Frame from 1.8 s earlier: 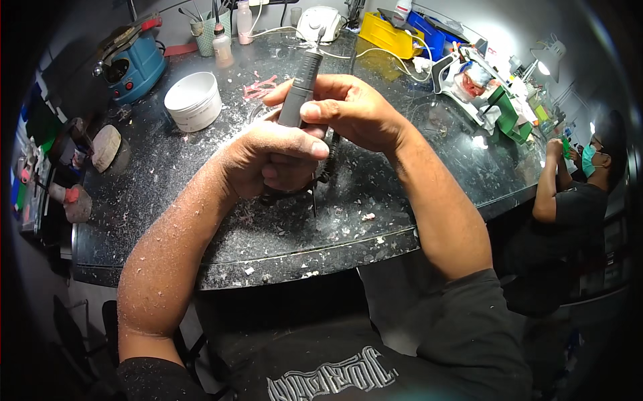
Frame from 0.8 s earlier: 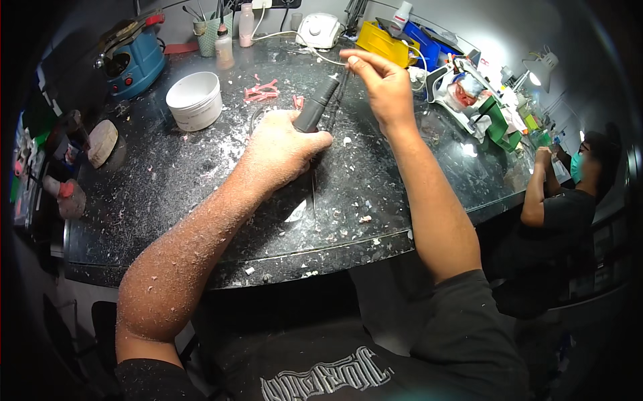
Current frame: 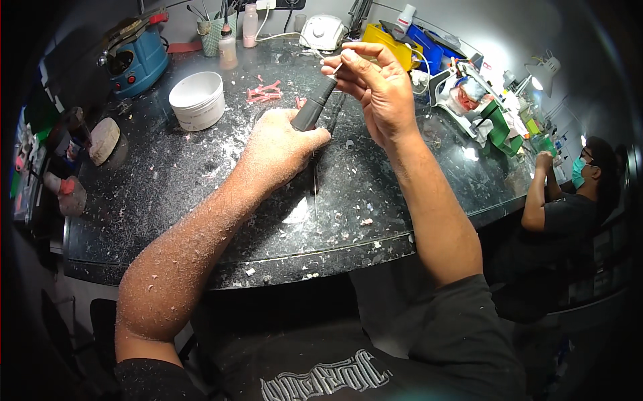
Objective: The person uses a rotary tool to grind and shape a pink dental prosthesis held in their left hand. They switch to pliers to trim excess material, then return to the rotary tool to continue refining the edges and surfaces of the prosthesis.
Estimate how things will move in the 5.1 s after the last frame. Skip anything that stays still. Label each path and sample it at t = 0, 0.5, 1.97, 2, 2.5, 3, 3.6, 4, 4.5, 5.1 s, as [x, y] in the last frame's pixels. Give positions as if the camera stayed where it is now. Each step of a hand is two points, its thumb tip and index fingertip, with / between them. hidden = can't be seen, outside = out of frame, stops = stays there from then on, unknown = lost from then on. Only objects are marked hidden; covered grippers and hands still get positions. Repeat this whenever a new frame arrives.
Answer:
dark gray rotary tool handpiece: [309, 112] [304, 109] [371, 97] [366, 104] [337, 146] [349, 145] [349, 160] [350, 156] [351, 156] [354, 153]
pink dental prosthesis with white teeth: hidden hidden [283, 154] [283, 148] [255, 100] [274, 106] [255, 96] stops
left hand: [325, 138]/[310, 142] [320, 134]/[308, 136] [272, 166]/[273, 139] [274, 160]/[273, 136] [270, 121]/[265, 106] [260, 121]/[264, 92] [246, 110]/[247, 89] [247, 111]/[248, 89] [245, 113]/[248, 93] [246, 114]/[248, 95]
right hand: [352, 52]/[349, 48] [333, 65]/[326, 51] [319, 86]/[308, 74] [312, 91]/[307, 75] [277, 130]/[289, 90] [290, 121]/[292, 77] [287, 142]/[293, 104] [294, 137]/[297, 99] stops

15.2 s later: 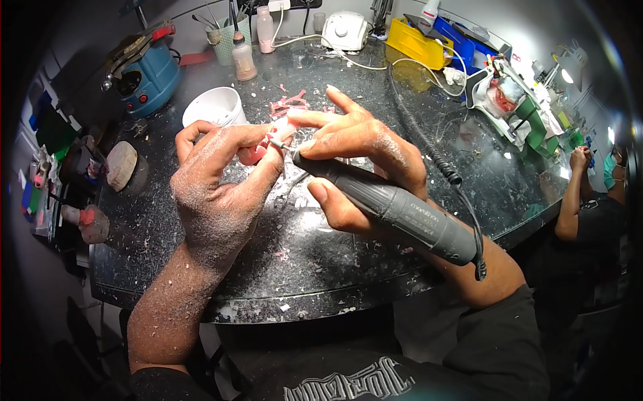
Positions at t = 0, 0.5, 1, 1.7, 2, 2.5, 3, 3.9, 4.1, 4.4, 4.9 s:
left hand: [271, 152]/[267, 139] [275, 151]/[268, 140] [276, 151]/[271, 140] [274, 142]/[271, 121] stops
right hand: [317, 181]/[309, 148] [312, 183]/[309, 145] [313, 178]/[310, 144] [319, 178]/[315, 144] [319, 181]/[313, 145] [321, 178]/[312, 142] [328, 176]/[321, 143] [328, 170]/[324, 134] [328, 169]/[325, 133] [328, 167]/[328, 131] [328, 172]/[325, 137]

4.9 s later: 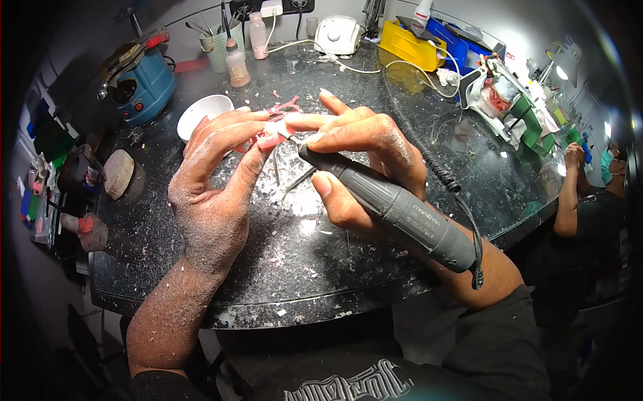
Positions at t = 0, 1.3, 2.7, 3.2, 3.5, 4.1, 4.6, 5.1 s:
dark gray rotary tool handpiece: [391, 203] [396, 200] [399, 194] [388, 203] [381, 205] [378, 203] [384, 185] [384, 189]
left hand: [263, 151]/[264, 129] [268, 151]/[265, 127] [262, 148]/[259, 125] [265, 149]/[264, 129] [265, 151]/[263, 135] [270, 150]/[271, 141] [275, 155]/[271, 143] [277, 156]/[272, 125]
right hand: [320, 179]/[315, 144] [326, 180]/[319, 147] [322, 176]/[323, 140] [318, 177]/[314, 143] [305, 186]/[309, 146] [303, 184]/[306, 144] [301, 170]/[316, 119] [310, 154]/[310, 119]

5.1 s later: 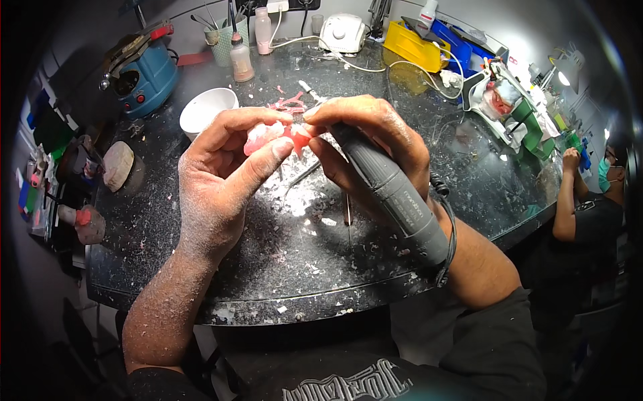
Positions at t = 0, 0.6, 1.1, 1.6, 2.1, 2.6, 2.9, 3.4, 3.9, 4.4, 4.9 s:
dark gray rotary tool handpiece: [389, 185] [395, 193] [393, 198] [385, 200] [385, 199] [395, 198] [383, 203] stops
pink dental prosthesis with white teeth: [275, 136] [269, 128] [264, 131] [267, 139] [269, 143] [261, 137] [261, 136] [266, 136] [268, 138] stops
left hand: [281, 150]/[277, 119] [262, 145]/[269, 123] [270, 147]/[269, 121] [283, 152]/[273, 135] [284, 154]/[269, 145] [269, 150]/[268, 127] [266, 152]/[268, 123] [273, 151]/[273, 124] stops
right hand: [315, 149]/[316, 113] [318, 176]/[311, 137] [314, 175]/[306, 133] [309, 175]/[302, 134] [308, 177]/[303, 136] [319, 176]/[308, 139] [309, 184]/[303, 144] [307, 187]/[297, 148] stops

